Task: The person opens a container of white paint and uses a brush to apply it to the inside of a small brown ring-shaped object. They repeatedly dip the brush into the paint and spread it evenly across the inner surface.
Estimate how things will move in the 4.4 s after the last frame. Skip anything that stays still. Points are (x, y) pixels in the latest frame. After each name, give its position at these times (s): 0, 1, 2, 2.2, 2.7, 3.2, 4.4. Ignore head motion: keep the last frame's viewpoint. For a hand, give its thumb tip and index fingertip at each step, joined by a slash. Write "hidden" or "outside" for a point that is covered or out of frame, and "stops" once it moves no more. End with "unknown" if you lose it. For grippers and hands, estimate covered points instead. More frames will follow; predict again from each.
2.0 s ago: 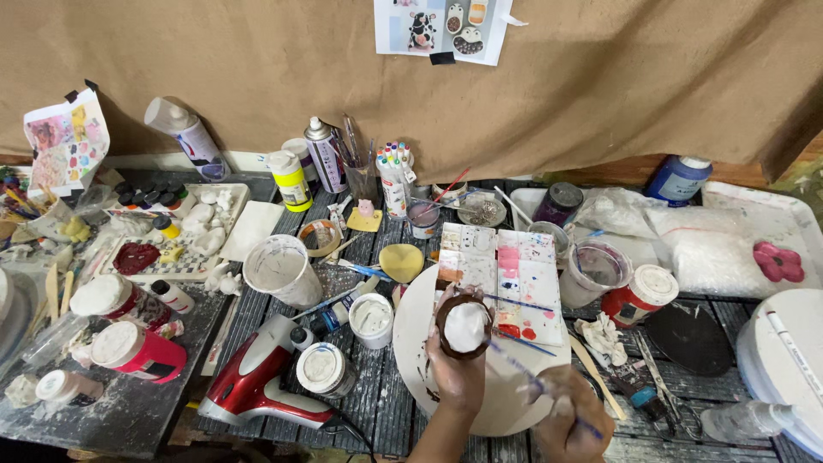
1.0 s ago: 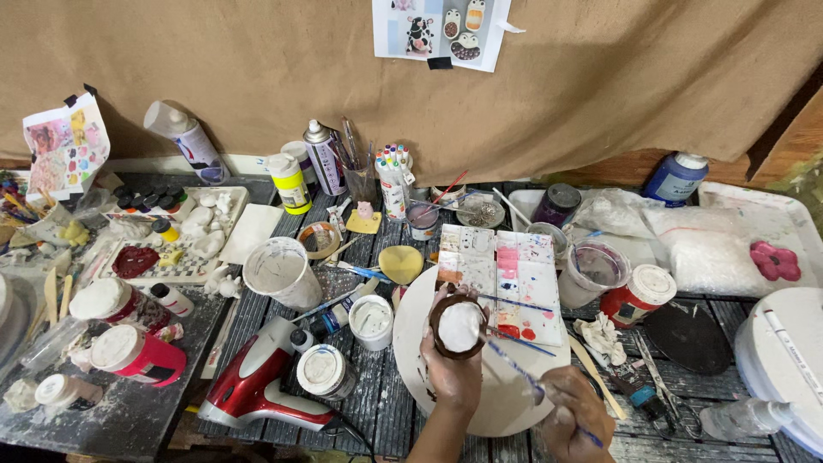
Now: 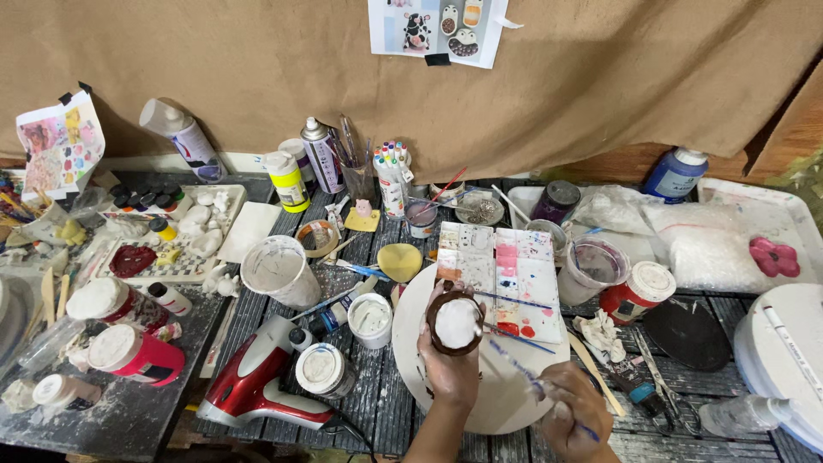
small brown ring-shaped dish with white interior: (455, 324) (455, 322) (450, 322) (450, 322) (450, 322) (460, 326) (483, 335)
blue paintbrush with white paint stains: (535, 381) (531, 371) (520, 386) (517, 369) (521, 379) (522, 388) (570, 338)
left hand: (426, 321)/(441, 286) (422, 318)/(440, 285) (418, 319)/(435, 285) (418, 318)/(435, 284) (418, 314)/(442, 283) (431, 311)/(457, 285) (461, 302)/(506, 302)
right hand: (555, 398)/(548, 386) (552, 396)/(549, 379) (536, 397)/(536, 388) (535, 390)/(536, 386) (534, 392)/(536, 388) (539, 405)/(539, 398) (587, 329)/(575, 337)

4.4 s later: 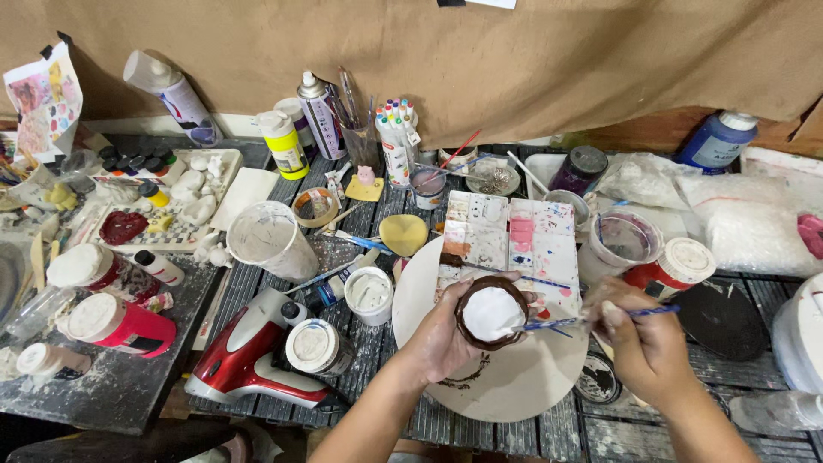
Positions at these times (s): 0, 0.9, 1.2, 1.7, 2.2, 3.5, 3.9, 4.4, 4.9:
blue paintbrush with white paint stains: (589, 319) (603, 311) (587, 323) (581, 333) (585, 332) (558, 322) (557, 321) (549, 325) (550, 314)
left hand: (468, 276)/(517, 277) (464, 276)/(514, 277) (460, 276)/(510, 273) (455, 276)/(503, 271) (457, 278)/(505, 275) (453, 280)/(498, 272) stops
right hand: (609, 310)/(594, 318) (623, 295)/(614, 313) (610, 302)/(603, 321) (600, 323)/(593, 329) (601, 324)/(597, 327) (557, 334)/(563, 323) (552, 335)/(561, 326) (548, 340)/(555, 330) (551, 326)/(557, 317)

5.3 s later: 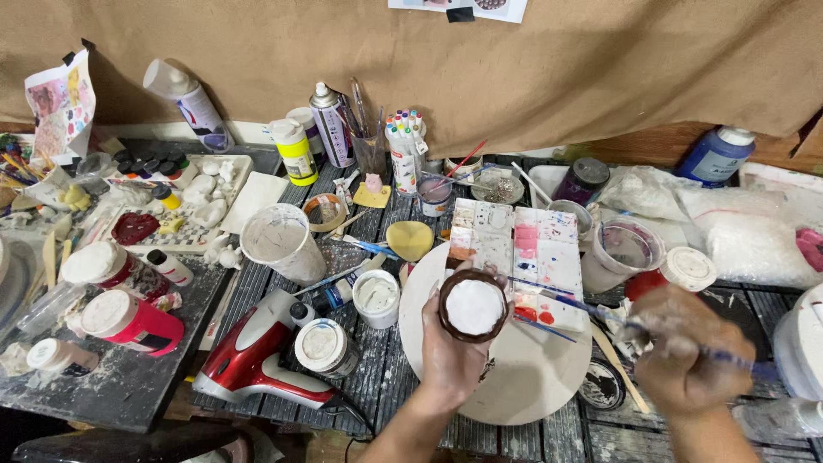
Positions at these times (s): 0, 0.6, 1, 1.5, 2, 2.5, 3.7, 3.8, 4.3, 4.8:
small brown ring-shaped dish with white interior: (473, 305) (479, 319) (476, 319) (476, 319) (478, 321) (474, 321) (474, 325) (471, 323) (476, 326) (476, 328)
blue paintbrush with white paint stains: (662, 337) (557, 364) (563, 374) (559, 381) (534, 377) (514, 393) (524, 393) (531, 399) (548, 373) (567, 364)
left hand: (437, 289)/(473, 267) (440, 313)/(465, 281) (440, 315)/(460, 279) (439, 318)/(456, 282) (440, 320)/(461, 282) (439, 321)/(461, 286) (433, 319)/(459, 283) (431, 317)/(460, 284) (434, 312)/(467, 280) (435, 311)/(473, 283)
right hand: (664, 340)/(654, 327) (564, 368)/(570, 362) (570, 378)/(577, 373) (561, 388)/(573, 383) (539, 381)/(550, 378) (531, 402)/(537, 400) (545, 402)/(548, 396) (551, 406)/(558, 404) (571, 396)/(561, 375) (577, 375)/(576, 367)

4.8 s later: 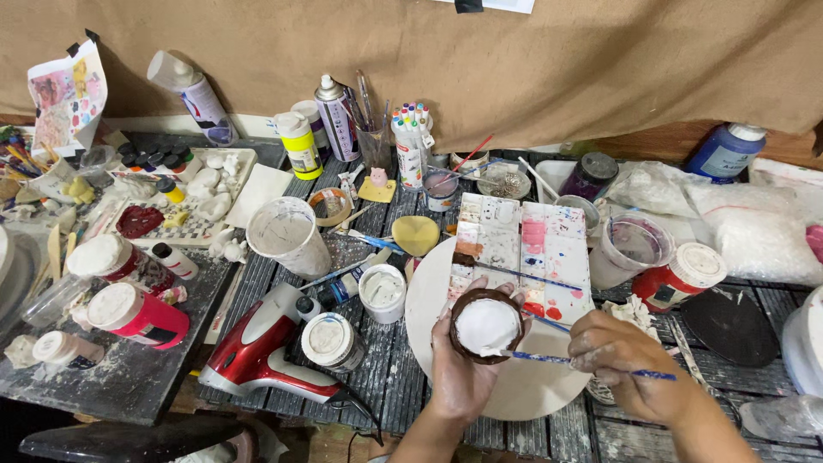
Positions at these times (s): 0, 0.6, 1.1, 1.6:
right hand: (589, 373)/(587, 366) (605, 381)/(592, 372) (603, 378)/(584, 369) (606, 393)/(585, 371)

